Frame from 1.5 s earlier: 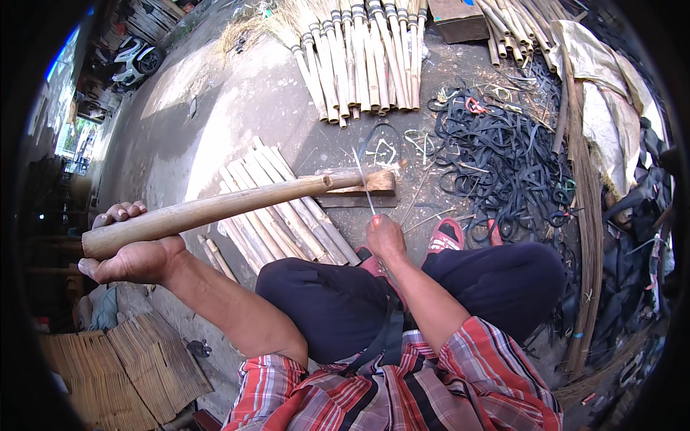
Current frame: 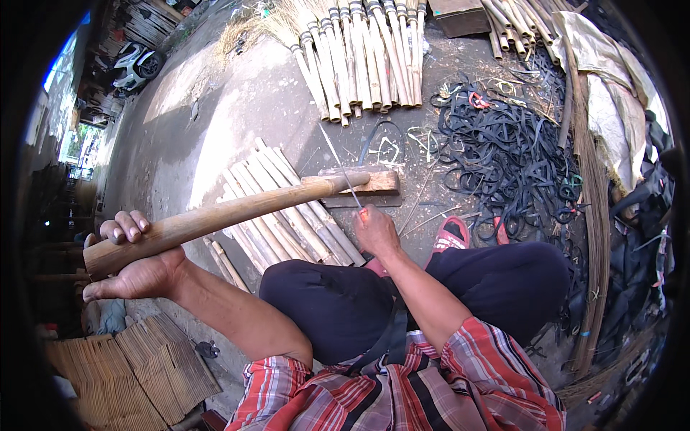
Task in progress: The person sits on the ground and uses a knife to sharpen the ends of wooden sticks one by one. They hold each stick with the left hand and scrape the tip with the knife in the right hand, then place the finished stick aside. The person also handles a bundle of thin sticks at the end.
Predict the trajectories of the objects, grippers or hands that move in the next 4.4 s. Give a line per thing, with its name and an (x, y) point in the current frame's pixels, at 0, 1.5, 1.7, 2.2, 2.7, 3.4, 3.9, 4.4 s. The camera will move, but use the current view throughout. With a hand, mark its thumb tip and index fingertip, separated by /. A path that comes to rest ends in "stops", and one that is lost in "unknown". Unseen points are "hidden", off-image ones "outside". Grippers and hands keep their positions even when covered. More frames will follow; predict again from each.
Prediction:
thick bamboo stick: (237, 210) (207, 130) (182, 182) (261, 203) hidden hidden hidden hidden
large knife with orange handle: (346, 178) (389, 185) (397, 187) (401, 192) (403, 166) (567, 333) (528, 343) (528, 343)
wooden chopping block: (364, 187) (364, 187) (364, 187) (364, 187) (354, 187) (349, 127) (480, 64) (597, 206)
left hand: (86, 305)/(94, 230) (214, 120)/(215, 123) (160, 166)/(170, 167) (273, 207)/(260, 209) (352, 204)/(346, 173) (334, 146)/(324, 123) (484, 71)/(456, 45) (625, 255)/(611, 231)
right hand: (354, 215)/(364, 216) (394, 221)/(400, 223) (398, 222)/(403, 229) (405, 224)/(410, 230) (408, 196)/(420, 192) (557, 347)/(566, 353) (557, 305)/(585, 311) (558, 288)/(603, 295)

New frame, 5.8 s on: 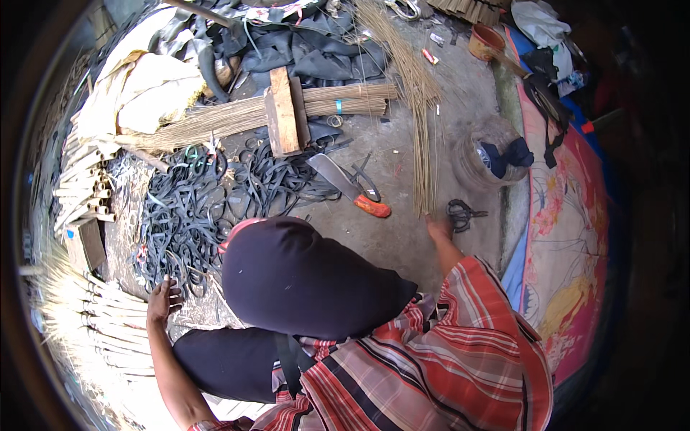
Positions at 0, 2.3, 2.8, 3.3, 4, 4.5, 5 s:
loose bundle of thin sticks: (418, 97) (418, 97) (418, 97) (418, 97) (413, 68) (427, 51) (208, 82)
small red packet: (429, 56) (429, 56) (429, 56) (429, 61) (418, 73) (407, 73) (413, 81)
left hand: (166, 277)/(175, 285) (173, 270)/(181, 286) (140, 262)/(142, 278) (140, 244)/(141, 259) (155, 264)/(156, 278) (175, 220)/(171, 230) (242, 107)/(206, 100)
right hand: (420, 211)/(443, 213) (425, 72)/(440, 76) (442, 70)/(450, 64) (434, 73)/(445, 77) (405, 97)/(420, 97) (417, 82)/(424, 84) (313, 119)/(315, 101)

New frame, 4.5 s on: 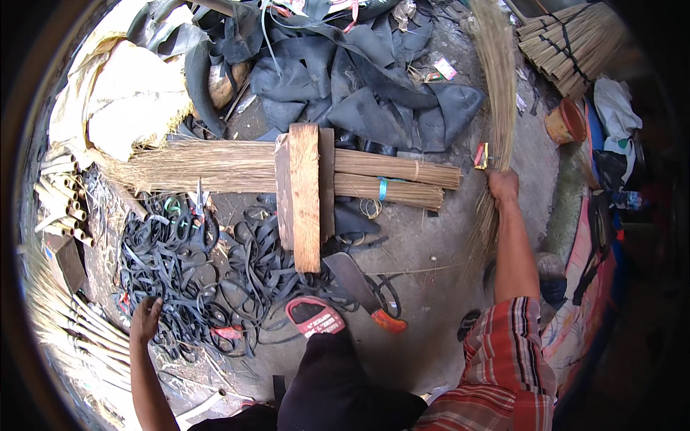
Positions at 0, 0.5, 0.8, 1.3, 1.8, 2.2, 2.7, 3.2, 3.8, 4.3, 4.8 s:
loose bundle of thin sticks: (501, 113) (162, 274) outside outside hidden hidden hidden hidden hidden hidden hidden
left hand: (159, 300)/(156, 302) outside/(171, 326) (140, 423)/(143, 415) unknown
right hand: (488, 172)/(492, 171) (358, 316)/(368, 287) (280, 396)/(254, 328) (440, 251)/(444, 244) outside outside (158, 357)/(158, 337) (130, 398)/(128, 390) outside unknown

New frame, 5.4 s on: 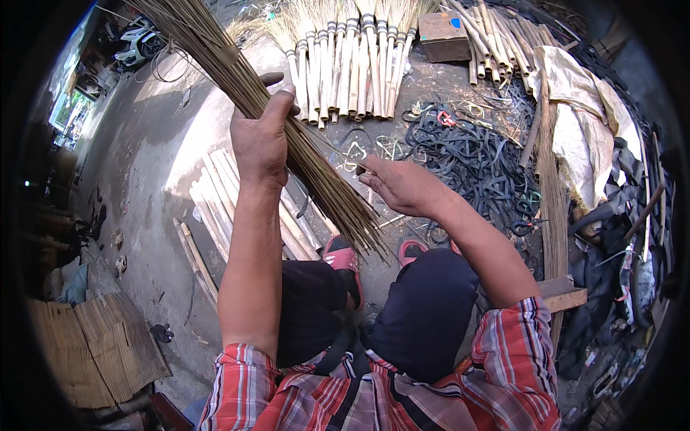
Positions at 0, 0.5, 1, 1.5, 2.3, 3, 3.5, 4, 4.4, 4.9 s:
loose bundle of thin sticks: (262, 108) (246, 109) (324, 100) (317, 103) (465, 123) (378, 94) (376, 107) (388, 110) (423, 120) (451, 130)
curved gray-brown wooden rod: (532, 135) (532, 135) (532, 135) (532, 135) (532, 135) (534, 132) (531, 129) (528, 128) (516, 158) (481, 171)
left hand: (291, 89)/(276, 79) (280, 100)/(266, 94) (361, 104)/(343, 94) (412, 151)/(391, 121) (422, 193)/(412, 164) (356, 160)/(350, 158) (349, 174)/(341, 173) (354, 173)/(343, 174) (379, 178)/(372, 174) (449, 186)/(442, 181)
right hand: (364, 182)/(369, 170) (409, 226)/(410, 221) (388, 191)/(383, 184) (366, 193)/(376, 163) (426, 143)/(426, 140) (519, 164)/(529, 168) (516, 167)/(524, 170) (514, 156)/(524, 157) (498, 207)/(499, 210) (488, 224)/(509, 210)

